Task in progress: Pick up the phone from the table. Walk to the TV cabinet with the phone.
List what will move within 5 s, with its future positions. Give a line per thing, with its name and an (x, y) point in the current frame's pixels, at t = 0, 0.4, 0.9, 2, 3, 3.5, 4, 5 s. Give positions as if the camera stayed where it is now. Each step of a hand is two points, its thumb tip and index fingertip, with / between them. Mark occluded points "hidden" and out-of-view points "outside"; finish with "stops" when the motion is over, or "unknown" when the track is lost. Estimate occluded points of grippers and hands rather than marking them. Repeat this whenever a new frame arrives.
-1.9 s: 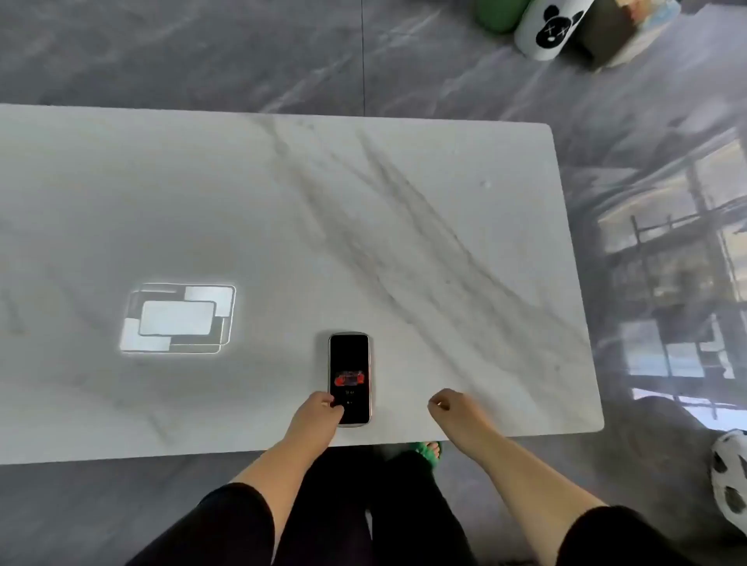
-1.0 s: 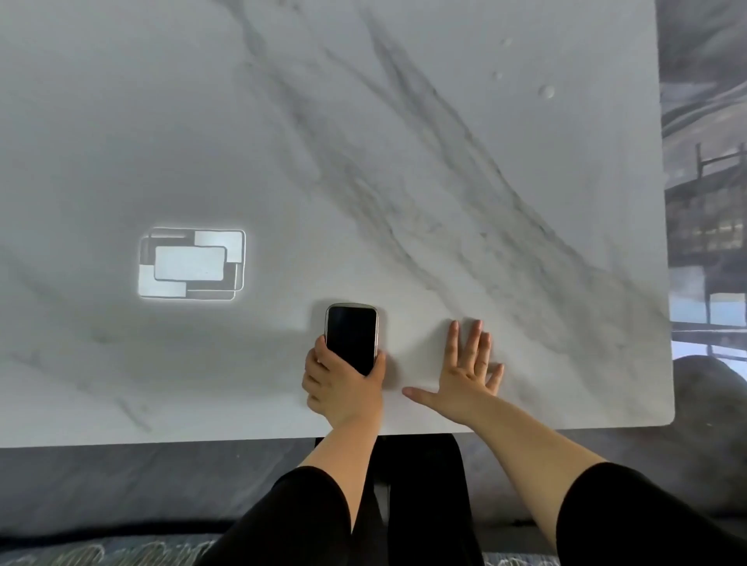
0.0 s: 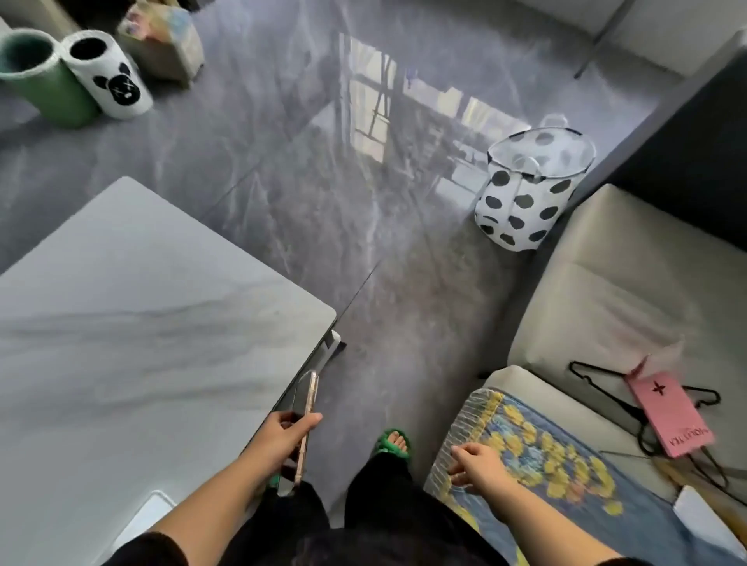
black smartphone in a gold-edged case: (299, 432) (353, 329) (347, 208) (203, 108) outside outside outside outside
left hand: (319, 415)/(302, 421) (372, 314)/(348, 326) (360, 197)/(348, 223) (202, 96)/(217, 121) outside/(15, 89) outside outside outside
right hand: (456, 451)/(452, 465) (468, 324)/(464, 331) (468, 200)/(466, 206) (249, 49)/(251, 54) outside outside outside outside

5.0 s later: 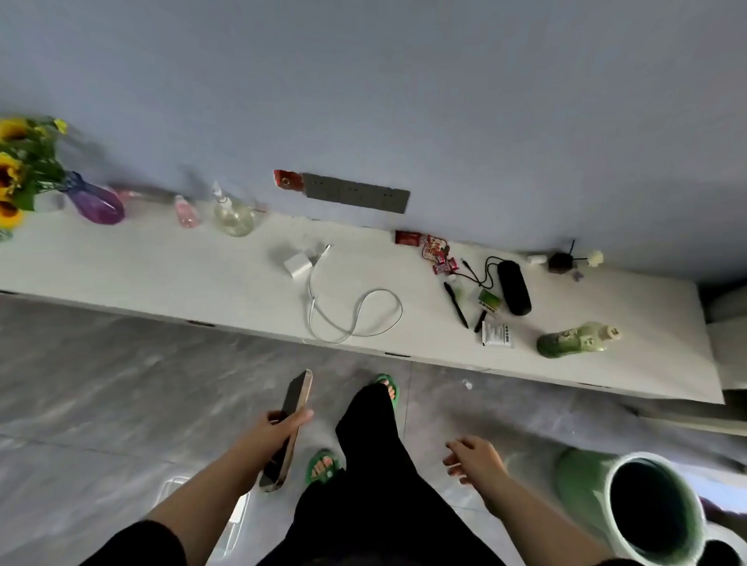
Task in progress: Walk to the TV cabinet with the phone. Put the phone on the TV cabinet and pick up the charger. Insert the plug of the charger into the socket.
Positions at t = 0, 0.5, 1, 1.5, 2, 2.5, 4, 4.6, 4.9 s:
black smartphone in a gold-edged case: (286, 429) (308, 313) (348, 276) (352, 272) stops
white charger plug: (298, 266) (298, 266) (298, 266) (298, 266) (298, 266) (303, 264) (350, 206) stops
left hand: (310, 409)/(297, 426) (328, 305)/(315, 318) (363, 281)/(340, 271) (370, 278)/(340, 263) (342, 263)/(321, 240) (308, 268)/(296, 256) (350, 203)/(354, 206) stops
right hand: (450, 448)/(445, 455) (395, 312)/(391, 319) (372, 300)/(421, 285) (368, 302)/(419, 283) (364, 300)/(416, 280) (367, 304)/(409, 278) (357, 307)/(389, 271) stops

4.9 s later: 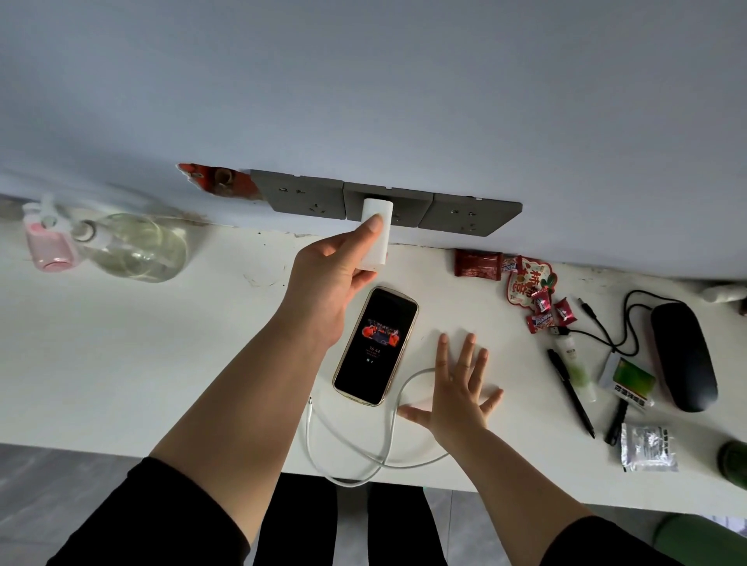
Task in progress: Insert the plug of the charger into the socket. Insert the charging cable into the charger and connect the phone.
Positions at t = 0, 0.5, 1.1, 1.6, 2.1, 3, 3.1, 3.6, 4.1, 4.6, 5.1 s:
left hand: (373, 222)/(378, 233) (376, 219)/(380, 232) (361, 233)/(371, 246) (327, 316)/(316, 307) (330, 316)/(330, 308) (367, 286)/(373, 292) (366, 284)/(372, 290) (369, 280)/(378, 286) (369, 277)/(375, 281) (356, 272)/(376, 282) (405, 373)/(352, 317)

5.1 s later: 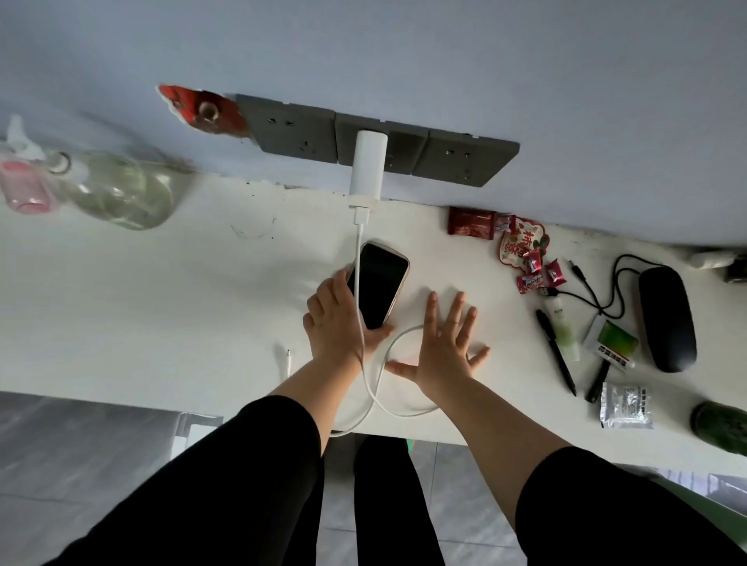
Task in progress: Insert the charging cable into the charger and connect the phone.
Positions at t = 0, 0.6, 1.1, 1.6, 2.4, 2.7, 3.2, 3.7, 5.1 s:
black smartphone in a gold-edged case: (371, 296) (282, 342) (195, 360) (159, 325) (166, 244) (171, 254) (155, 263) (147, 270) (198, 284)
white charging cable: (376, 399) (376, 399) (384, 383) (351, 356) (276, 338) (279, 333) (282, 347) (277, 368) (229, 412)
left hand: (394, 328)/(341, 271) (310, 367)/(262, 325) (216, 365)/(174, 348) (162, 320)/(151, 313) (129, 215)/(160, 214) (131, 224)/(161, 223) (120, 237)/(127, 227) (114, 241)/(119, 226) (101, 239)/(183, 250)
right hand: (380, 364)/(436, 292) (389, 362)/(388, 366) (275, 373)/(293, 373) (230, 339)/(230, 355) (73, 360)/(82, 398) (106, 369)/(111, 407) (111, 387)/(115, 424) (122, 397)/(108, 432) (214, 270)/(199, 261)

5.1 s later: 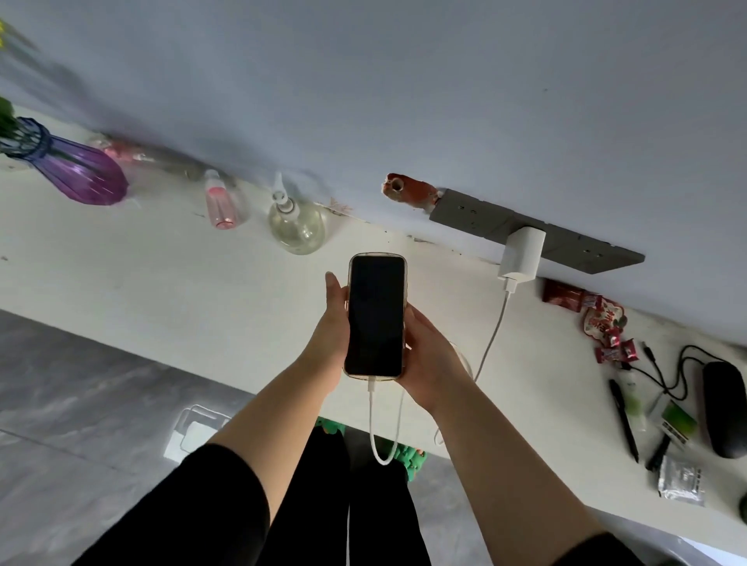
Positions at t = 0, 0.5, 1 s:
black smartphone in a gold-edged case: (376, 315) (364, 300) (360, 294)
white charging cable: (399, 420) (389, 386) (386, 385)
left hand: (330, 273)/(377, 289) (325, 262)/(357, 276) (322, 260)/(353, 274)
right hand: (399, 308)/(383, 299) (382, 306)/(370, 297) (388, 309)/(372, 300)

